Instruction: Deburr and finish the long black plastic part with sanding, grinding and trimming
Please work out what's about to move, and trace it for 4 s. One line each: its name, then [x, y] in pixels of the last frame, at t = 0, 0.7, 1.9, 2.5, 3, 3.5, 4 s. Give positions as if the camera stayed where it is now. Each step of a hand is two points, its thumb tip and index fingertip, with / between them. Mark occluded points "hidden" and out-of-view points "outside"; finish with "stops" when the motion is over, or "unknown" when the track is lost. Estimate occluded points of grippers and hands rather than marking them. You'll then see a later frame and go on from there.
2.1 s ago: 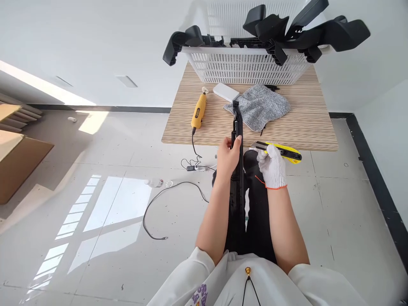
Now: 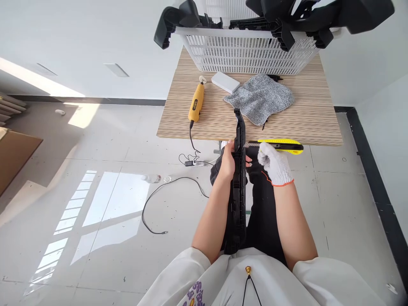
long black plastic part: [239, 178] [245, 176] [248, 180] [249, 179] [250, 179] [249, 178] [231, 125]
yellow utility knife: [280, 146] [298, 157] [289, 149] [290, 152] [287, 151] [296, 151] [267, 169]
left hand: [232, 137]/[245, 148] [249, 135]/[248, 147] [254, 152]/[250, 146] [258, 151]/[252, 148] [259, 152]/[252, 149] [258, 152]/[251, 149] [231, 89]/[224, 83]
right hand: [257, 143]/[262, 148] [269, 137]/[269, 145] [264, 143]/[264, 146] [263, 144]/[262, 144] [261, 146]/[262, 147] [278, 137]/[276, 143] [249, 172]/[251, 165]

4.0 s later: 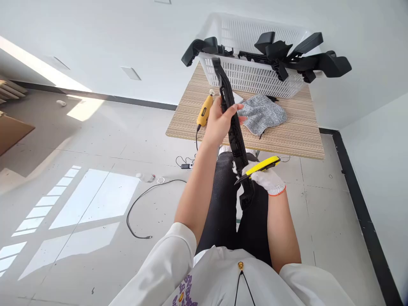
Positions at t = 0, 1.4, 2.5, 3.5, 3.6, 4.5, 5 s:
long black plastic part: [234, 132] [236, 137] [236, 135] [245, 145] stops
yellow utility knife: [261, 167] [293, 133] [286, 122] stops
white and green sanding block: [237, 99] [237, 99] hidden [261, 108] [261, 108] [259, 109] [262, 106]
left hand: [237, 103]/[232, 98] [235, 142]/[246, 145] [232, 145]/[245, 151] [243, 151]/[249, 155] stops
right hand: [246, 173]/[247, 168] [302, 128]/[302, 122] unknown

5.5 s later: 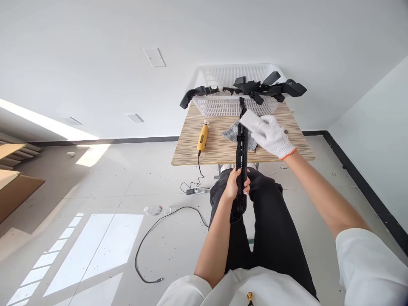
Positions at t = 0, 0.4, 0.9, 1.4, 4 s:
long black plastic part: [242, 158] [239, 158] [239, 158] [240, 158] [236, 166]
left hand: [241, 167]/[246, 170] [240, 165]/[245, 169] [239, 163]/[245, 168] [239, 164]/[245, 169] [235, 170]/[238, 174]

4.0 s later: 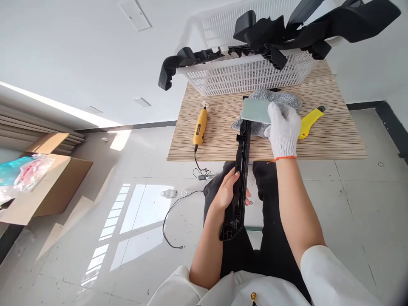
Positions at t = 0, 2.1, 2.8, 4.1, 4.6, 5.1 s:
long black plastic part: [242, 166] [235, 166] [235, 163] [237, 161] [242, 160] [237, 158]
white and green sanding block: hidden [235, 123] [248, 146] [244, 146] [243, 145] [252, 141]
left hand: [240, 171]/[245, 175] [234, 172]/[240, 169] [234, 169]/[239, 168] [237, 175]/[242, 170] [241, 176]/[246, 171] [236, 175]/[240, 169]

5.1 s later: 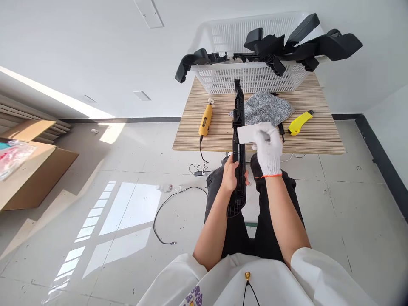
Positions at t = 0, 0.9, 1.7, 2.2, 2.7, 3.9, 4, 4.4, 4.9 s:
long black plastic part: [239, 148] [230, 139] [233, 138] [243, 148] [241, 148] [237, 143] [237, 143] [241, 144] [242, 147]
white and green sanding block: [253, 133] [267, 132] [266, 131] [253, 137] [252, 137] [266, 132] [267, 132] [266, 131] [263, 132]
right hand: [258, 132]/[258, 127] [266, 130]/[267, 129] [262, 132]/[263, 130] [256, 134]/[256, 133] [259, 134]/[260, 132] [264, 134]/[264, 131] [264, 134]/[264, 131] [274, 129]/[271, 126] [269, 135]/[272, 127]

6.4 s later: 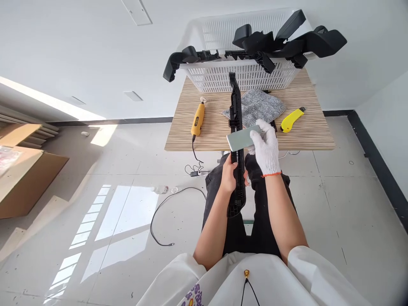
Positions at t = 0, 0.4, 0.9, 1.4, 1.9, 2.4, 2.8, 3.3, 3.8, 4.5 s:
long black plastic part: [237, 148] [238, 147] [235, 144] [232, 145] [234, 143] [235, 141] [249, 124] [226, 111] [222, 114] [227, 111]
white and green sanding block: hidden [249, 133] [259, 129] [248, 135] [261, 131] [247, 124] [256, 105] [293, 118] [264, 128] [248, 143]
left hand: [238, 162]/[241, 160] [239, 162]/[243, 159] [236, 161]/[239, 158] [235, 161]/[238, 157] [235, 162]/[238, 159] [237, 162]/[240, 158] [253, 172]/[259, 169] [235, 161]/[245, 154] [233, 152]/[233, 153] [234, 150]/[239, 156]

